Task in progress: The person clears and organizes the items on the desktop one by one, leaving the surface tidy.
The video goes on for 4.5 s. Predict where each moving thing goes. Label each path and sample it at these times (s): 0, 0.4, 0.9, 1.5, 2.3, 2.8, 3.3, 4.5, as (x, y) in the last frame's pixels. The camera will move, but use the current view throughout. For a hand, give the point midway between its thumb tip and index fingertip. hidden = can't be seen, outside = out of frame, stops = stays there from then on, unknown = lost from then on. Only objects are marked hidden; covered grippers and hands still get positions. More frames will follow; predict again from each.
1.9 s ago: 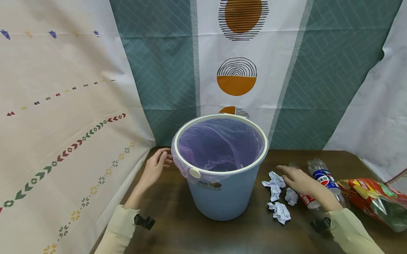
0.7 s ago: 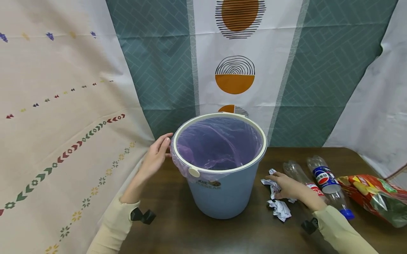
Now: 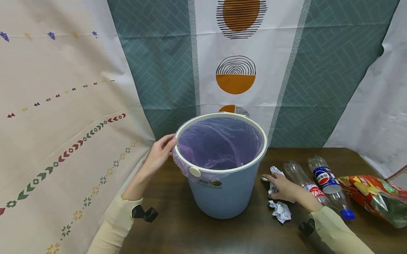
crumpled white paper ball: (272, 186) (274, 181) (275, 175) (281, 162) (285, 147) (284, 136) (280, 129) hidden
right hand: (264, 186) (265, 181) (268, 174) (273, 162) (276, 149) (277, 137) (273, 129) (246, 129)

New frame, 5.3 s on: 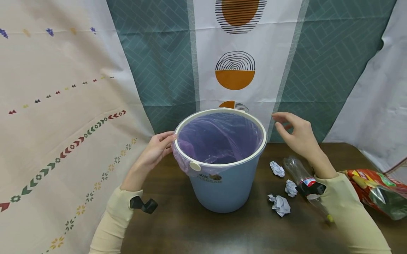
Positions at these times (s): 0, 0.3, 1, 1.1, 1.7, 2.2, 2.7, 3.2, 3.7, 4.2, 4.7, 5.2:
crumpled white paper ball: (277, 169) (277, 169) (277, 169) (277, 169) (277, 169) (273, 168) (272, 170) (272, 165) (273, 159) (274, 152) (276, 146) (278, 138)
right hand: (273, 120) (274, 128) (273, 151) (272, 154) (268, 164) (270, 170) (272, 173) (270, 166) (269, 159) (270, 151) (271, 144) (272, 134)

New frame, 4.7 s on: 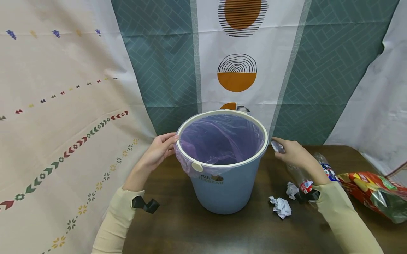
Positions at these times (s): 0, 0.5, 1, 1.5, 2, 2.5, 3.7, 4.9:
crumpled white paper ball: (277, 147) (279, 139) (276, 123) (268, 117) (250, 139) hidden hidden hidden
right hand: (273, 145) (274, 136) (270, 120) (262, 114) (251, 119) (253, 121) (278, 135) (270, 169)

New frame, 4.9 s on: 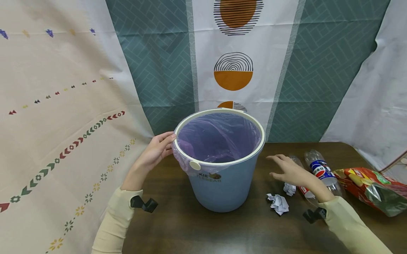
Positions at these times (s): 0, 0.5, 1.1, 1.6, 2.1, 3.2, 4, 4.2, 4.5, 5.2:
crumpled white paper ball: (279, 204) (279, 204) (279, 204) (279, 204) (276, 203) (276, 200) (277, 206) (275, 205) (277, 199) (280, 176)
right hand: (267, 166) (267, 178) (267, 192) (270, 201) (273, 204) (269, 201) (267, 203) (267, 207) (271, 199) (273, 173)

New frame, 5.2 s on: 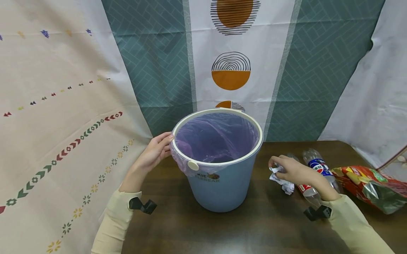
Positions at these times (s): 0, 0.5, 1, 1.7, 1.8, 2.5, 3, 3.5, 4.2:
crumpled white paper ball: (278, 175) (278, 167) (279, 156) (282, 142) (282, 139) (278, 130) (268, 123) (251, 125) (224, 161)
right hand: (271, 172) (273, 161) (274, 150) (277, 136) (276, 133) (271, 124) (261, 115) (245, 115) (247, 120)

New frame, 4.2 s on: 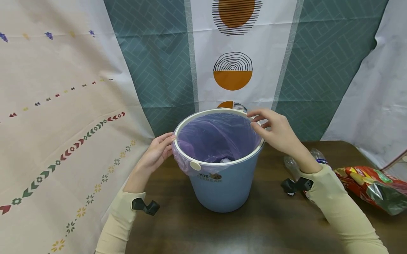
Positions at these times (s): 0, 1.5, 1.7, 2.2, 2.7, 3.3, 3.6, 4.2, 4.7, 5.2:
small crumpled white paper ball: (291, 193) (291, 193) (291, 193) (291, 193) (291, 193) (291, 193) (289, 191) (285, 188) (283, 185) (280, 180)
right hand: (249, 120) (274, 140) (273, 144) (272, 152) (273, 161) (274, 178) (276, 183) unknown

